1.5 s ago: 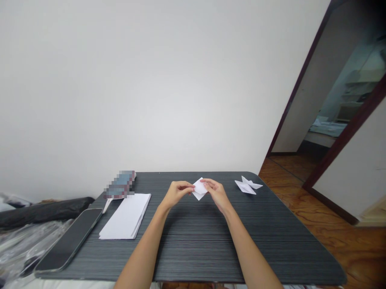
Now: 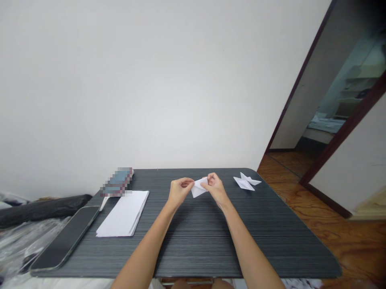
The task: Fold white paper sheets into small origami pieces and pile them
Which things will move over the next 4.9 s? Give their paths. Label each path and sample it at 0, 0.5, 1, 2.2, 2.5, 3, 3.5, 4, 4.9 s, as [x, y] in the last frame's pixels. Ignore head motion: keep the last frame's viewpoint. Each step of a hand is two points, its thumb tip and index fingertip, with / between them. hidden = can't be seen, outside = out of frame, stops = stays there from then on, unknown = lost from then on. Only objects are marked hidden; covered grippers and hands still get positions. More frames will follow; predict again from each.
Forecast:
left hand: [194, 183]/[195, 183] [196, 186]/[196, 180] [191, 186]/[198, 182] [193, 183]/[194, 197] [193, 186]/[195, 194] [195, 189]/[195, 196] [194, 188]/[195, 196] [192, 184]/[195, 181] [192, 183]/[192, 183]
right hand: [201, 183]/[208, 179] [199, 187]/[203, 173] [202, 186]/[203, 172] [200, 191]/[193, 187] [201, 191]/[197, 191] [202, 190]/[196, 188] [199, 188]/[197, 194] [199, 184]/[197, 183] [195, 186]/[196, 186]

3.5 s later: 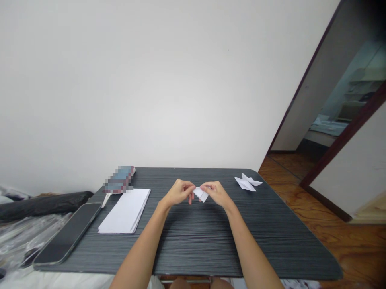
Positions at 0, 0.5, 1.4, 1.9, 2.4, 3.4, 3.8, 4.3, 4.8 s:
folded white origami paper: [201, 194] [199, 188] [196, 188] [194, 194] [198, 195] stops
left hand: [197, 187]/[197, 195] [194, 183]/[197, 181] [194, 182]/[194, 182] [195, 185]/[193, 183] [199, 202]/[201, 195] [195, 196]/[198, 194] [198, 196]/[200, 196] [195, 192]/[193, 196] [194, 192]/[192, 194]
right hand: [201, 187]/[199, 193] [201, 184]/[199, 182] [197, 185]/[198, 185] [196, 188]/[198, 187] [201, 190]/[197, 191] [200, 194]/[197, 197] [202, 194]/[198, 196] [204, 191]/[203, 195] [208, 192]/[208, 196]

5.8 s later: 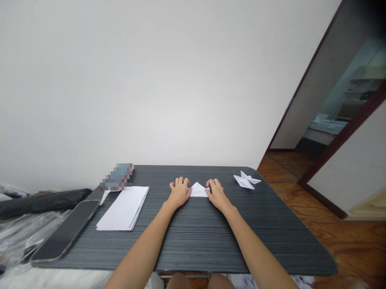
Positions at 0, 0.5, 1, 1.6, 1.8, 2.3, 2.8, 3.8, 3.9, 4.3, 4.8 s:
left hand: [190, 189]/[191, 187] [195, 194]/[198, 194] [191, 190]/[191, 190] [192, 190]/[192, 192] [193, 193]/[194, 194] [189, 189]/[193, 184] [189, 190]/[192, 189] [189, 189]/[191, 189] [189, 189]/[191, 189] [188, 191]/[190, 189] [193, 192]/[197, 194]
right hand: [208, 189]/[206, 188] [205, 195]/[198, 191] [206, 191]/[205, 191] [207, 188]/[204, 190] [205, 192]/[203, 193] [205, 187]/[201, 185] [206, 188]/[204, 189] [205, 189]/[203, 188] [206, 189]/[202, 188] [205, 188]/[199, 186] [204, 190]/[199, 192]

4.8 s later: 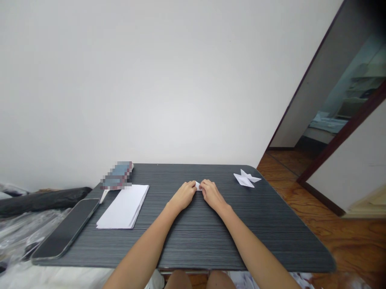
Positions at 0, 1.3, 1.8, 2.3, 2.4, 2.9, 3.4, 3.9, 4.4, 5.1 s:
folded white origami paper: [198, 186] [198, 182] [199, 183] [197, 179] [197, 179] [199, 179] [197, 181] [196, 181] [200, 175] [200, 176]
left hand: [193, 191]/[197, 192] [196, 187]/[195, 189] [193, 183]/[197, 179] [193, 177]/[192, 178] [195, 178]/[194, 177] [194, 177]/[197, 173] [198, 181]/[200, 174] [197, 184]/[195, 168] [192, 179]/[195, 177] [195, 180]/[195, 175]
right hand: [204, 188]/[199, 190] [202, 185]/[202, 190] [202, 183]/[198, 184] [204, 182]/[201, 182] [204, 182]/[200, 182] [204, 182]/[202, 176] [199, 188]/[196, 177] [201, 183]/[197, 181] [208, 179]/[210, 171] [212, 175]/[212, 174]

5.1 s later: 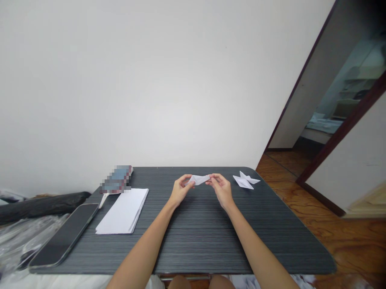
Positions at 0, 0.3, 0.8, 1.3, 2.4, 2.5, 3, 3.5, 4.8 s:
folded white origami paper: [200, 179] [199, 181] [197, 186] [197, 188] [200, 186] stops
left hand: [194, 182]/[195, 178] [195, 183]/[197, 178] [194, 184]/[197, 180] [195, 187]/[197, 183] [196, 186]/[196, 182] [195, 184]/[196, 181] [192, 184]/[193, 184] [195, 190]/[196, 190] [193, 188]/[192, 186]
right hand: [212, 178]/[211, 177] [212, 179]/[210, 177] [207, 192]/[202, 185] [206, 194]/[202, 189] [208, 192]/[208, 194] [208, 190]/[209, 193] [209, 189]/[210, 192] [210, 191]/[210, 193] [212, 190]/[211, 189]

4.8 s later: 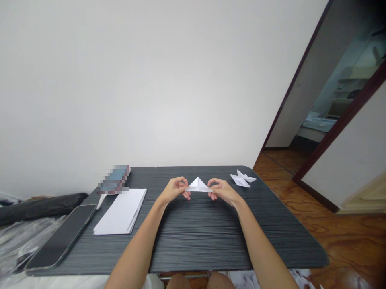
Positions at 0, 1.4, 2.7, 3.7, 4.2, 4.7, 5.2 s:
folded white origami paper: [198, 186] [197, 181] [199, 195] [197, 193] stops
left hand: [191, 187]/[190, 186] [190, 181]/[190, 181] [193, 199]/[199, 193] [196, 194]/[198, 194] [195, 195]/[196, 196] [193, 193]/[193, 196] [193, 192]/[193, 195]
right hand: [209, 189]/[208, 188] [206, 181]/[212, 184] [208, 193]/[202, 192] [202, 193]/[198, 192] [204, 195]/[201, 195] [204, 194]/[200, 194] [208, 196]/[201, 193]

